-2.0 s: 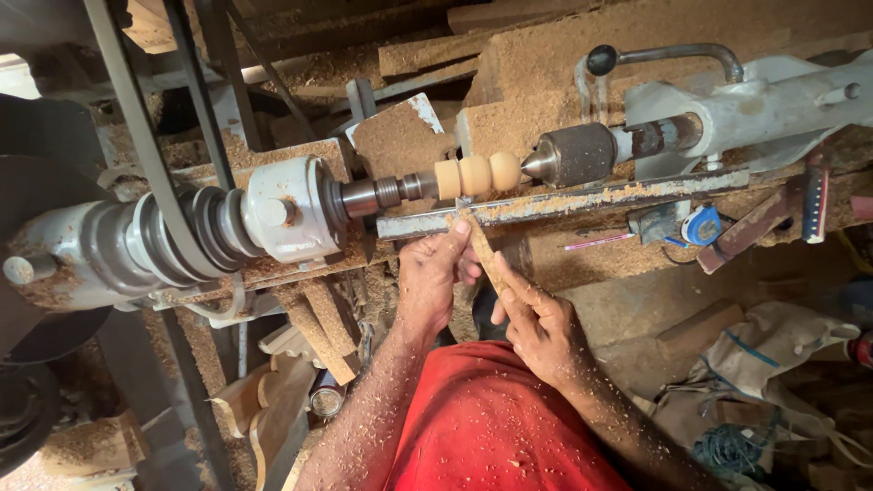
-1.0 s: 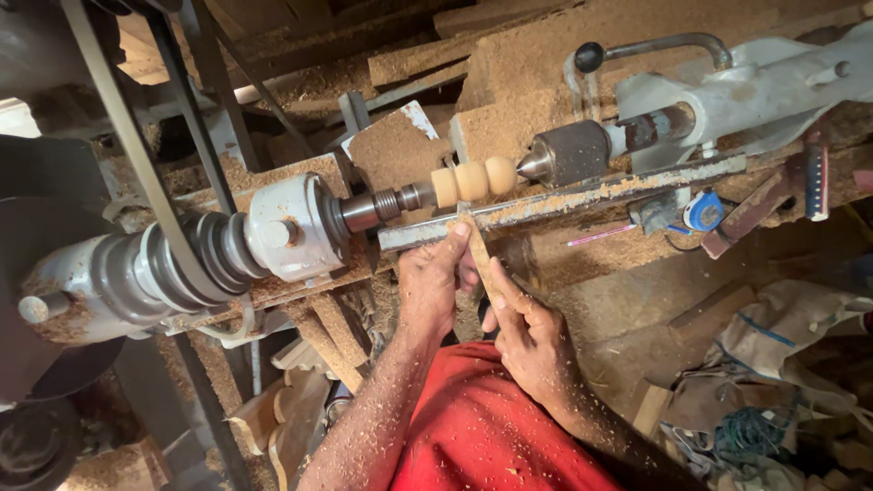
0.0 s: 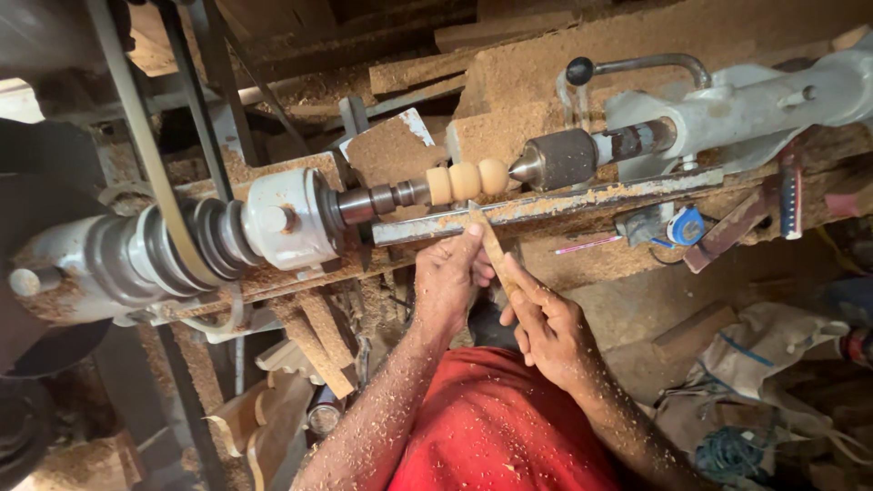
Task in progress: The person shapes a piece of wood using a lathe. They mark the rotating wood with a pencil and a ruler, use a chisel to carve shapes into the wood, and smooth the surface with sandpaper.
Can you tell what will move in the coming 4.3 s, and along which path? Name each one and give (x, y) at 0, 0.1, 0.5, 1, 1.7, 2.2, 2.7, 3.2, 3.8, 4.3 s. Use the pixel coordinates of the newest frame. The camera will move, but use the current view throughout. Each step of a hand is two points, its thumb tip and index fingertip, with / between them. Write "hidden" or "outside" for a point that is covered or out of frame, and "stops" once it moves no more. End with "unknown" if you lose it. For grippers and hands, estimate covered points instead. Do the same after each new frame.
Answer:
flat metal chisel: (502, 269) (502, 268) (509, 264) (515, 256) (490, 269) (486, 268) (478, 266) (501, 256) (531, 234) (511, 254)
left hand: (473, 230)/(489, 253) (472, 228)/(489, 252) (471, 225)/(490, 246) (469, 222)/(488, 240) (460, 227)/(474, 251) (458, 226)/(473, 249) (456, 223)/(468, 249) (462, 222)/(479, 235) (481, 217)/(504, 230) (474, 222)/(492, 238)
right hand: (515, 300)/(508, 262) (517, 298)/(509, 260) (526, 290)/(515, 253) (534, 274)/(515, 238) (502, 301)/(495, 262) (498, 300)/(491, 261) (484, 299)/(482, 258) (521, 284)/(507, 248) (557, 252)/(534, 224) (530, 280)/(519, 244)

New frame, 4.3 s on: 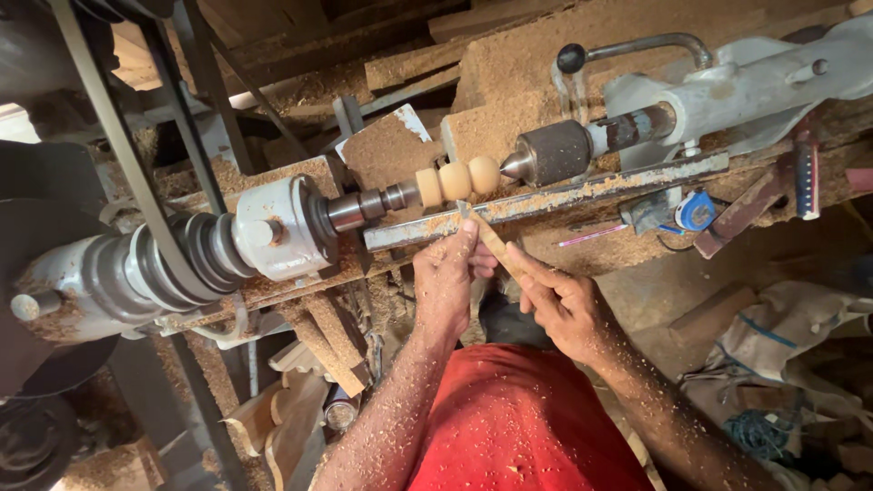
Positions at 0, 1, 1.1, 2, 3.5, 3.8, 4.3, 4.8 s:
flat metal chisel: (506, 258) (491, 258) (491, 257) (488, 256) (488, 266) (464, 276) (435, 256) (487, 277)
left hand: (467, 228)/(487, 242) (473, 219)/(485, 249) (473, 218)/(485, 249) (473, 216)/(484, 245) (488, 249)/(503, 258) (470, 245)/(471, 267) (447, 241)/(443, 270) (496, 296)/(506, 293)
right hand: (526, 284)/(513, 248) (500, 294)/(499, 258) (499, 293)/(497, 258) (494, 291)/(495, 255) (493, 300)/(494, 256) (461, 306)/(473, 256) (443, 292)/(449, 253) (491, 251)/(488, 232)

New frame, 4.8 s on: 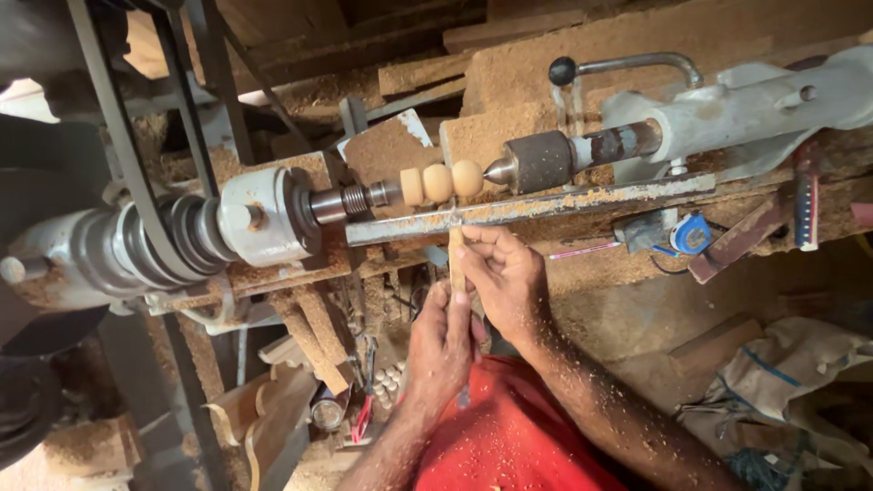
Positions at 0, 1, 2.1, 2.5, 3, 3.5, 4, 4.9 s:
flat metal chisel: (457, 277) (420, 263) (464, 270) (456, 263) (426, 260) (411, 252) (462, 268) (451, 266)
left hand: (464, 296)/(475, 295) (421, 273)/(434, 282) (472, 280)/(475, 258) (463, 275)/(476, 278) (430, 269)/(430, 294) (408, 261)/(417, 280) (468, 273)/(480, 278) (457, 281)/(476, 278)
right hand: (463, 252)/(462, 233) (436, 251)/(438, 224) (465, 260)/(468, 226) (460, 252)/(462, 224) (434, 253)/(441, 224) (432, 255)/(437, 220) (467, 255)/(467, 224) (471, 316)/(480, 258)

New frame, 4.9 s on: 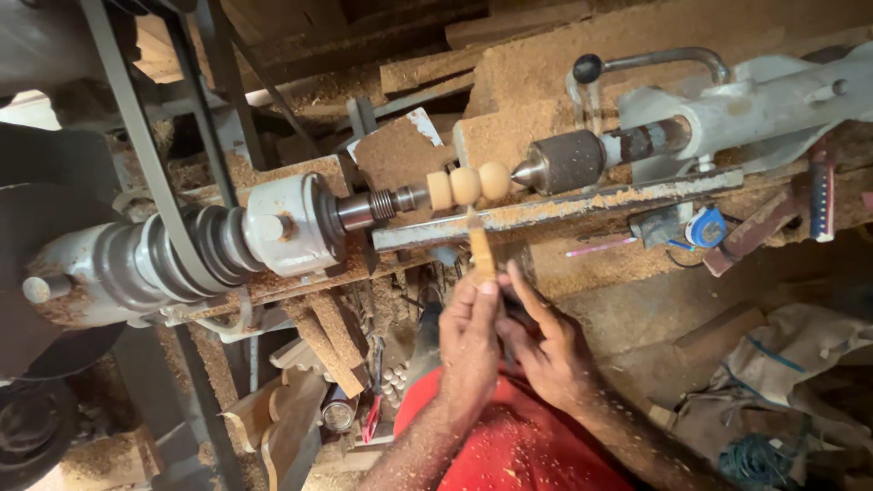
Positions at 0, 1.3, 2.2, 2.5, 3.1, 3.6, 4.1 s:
flat metal chisel: (484, 270) (481, 273) (534, 244) (539, 236) (512, 261) (481, 271) (521, 253)
left hand: (491, 286)/(509, 281) (459, 236)/(475, 255) (488, 227)/(510, 239) (494, 225)/(518, 238) (479, 234)/(497, 249) (457, 233)/(474, 254) (477, 229)/(499, 245)
right hand: (506, 321)/(515, 262) (491, 314)/(490, 270) (565, 263)/(540, 236) (574, 250)/(548, 229) (538, 293)/(525, 258) (494, 313)/(490, 271) (550, 279)/(533, 247)

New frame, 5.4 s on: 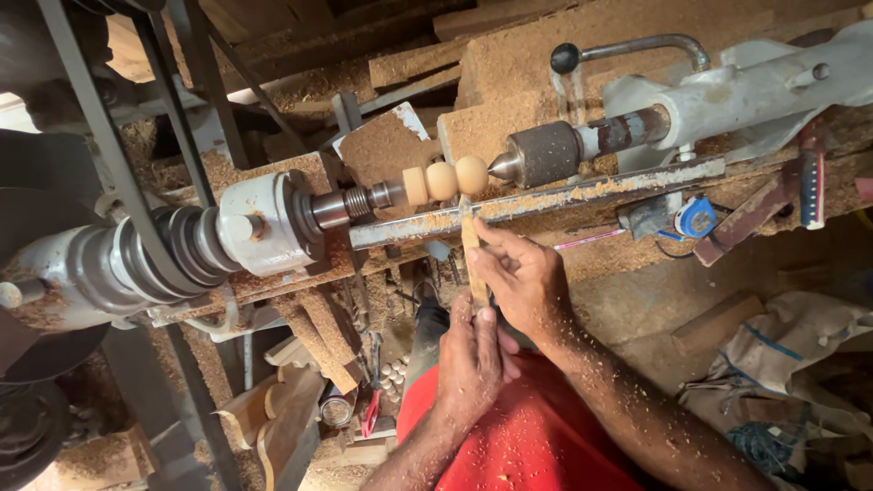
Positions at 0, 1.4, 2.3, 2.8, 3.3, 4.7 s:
flat metal chisel: (476, 276) (402, 260) (402, 258) (458, 267) (432, 267) (453, 269)
left hand: (489, 310)/(489, 294) (381, 283)/(404, 279) (378, 287)/(382, 298) (460, 300)/(465, 295) (424, 297)/(431, 292) (453, 298)/(462, 298)
right hand: (476, 255)/(477, 223) (429, 256)/(434, 231) (427, 260)/(435, 223) (462, 266)/(468, 227) (438, 265)/(443, 226) (455, 266)/(461, 225)

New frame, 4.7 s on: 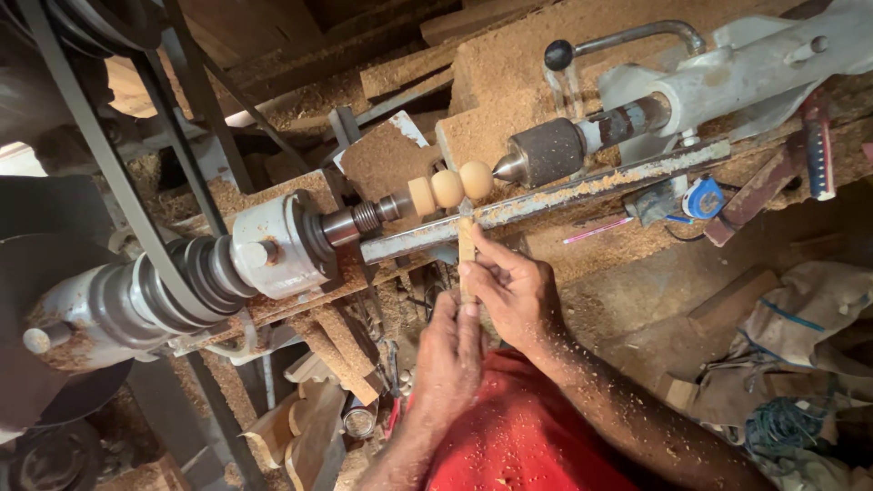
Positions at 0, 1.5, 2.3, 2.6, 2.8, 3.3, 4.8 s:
flat metal chisel: (467, 276) (503, 278) (498, 274) (502, 274) (517, 258) (555, 237) (509, 295)
left hand: (470, 305)/(478, 304) (482, 239)/(496, 253) (479, 235)/(492, 257) (479, 233)/(492, 254) (485, 229)/(502, 246) (514, 223)/(533, 237) (475, 286)/(491, 285)
right hand: (469, 272)/(471, 231) (511, 306)/(505, 264) (505, 300)/(499, 261) (510, 300)/(504, 259) (536, 286)/(521, 252) (582, 258)/(556, 229) (537, 325)/(525, 289)

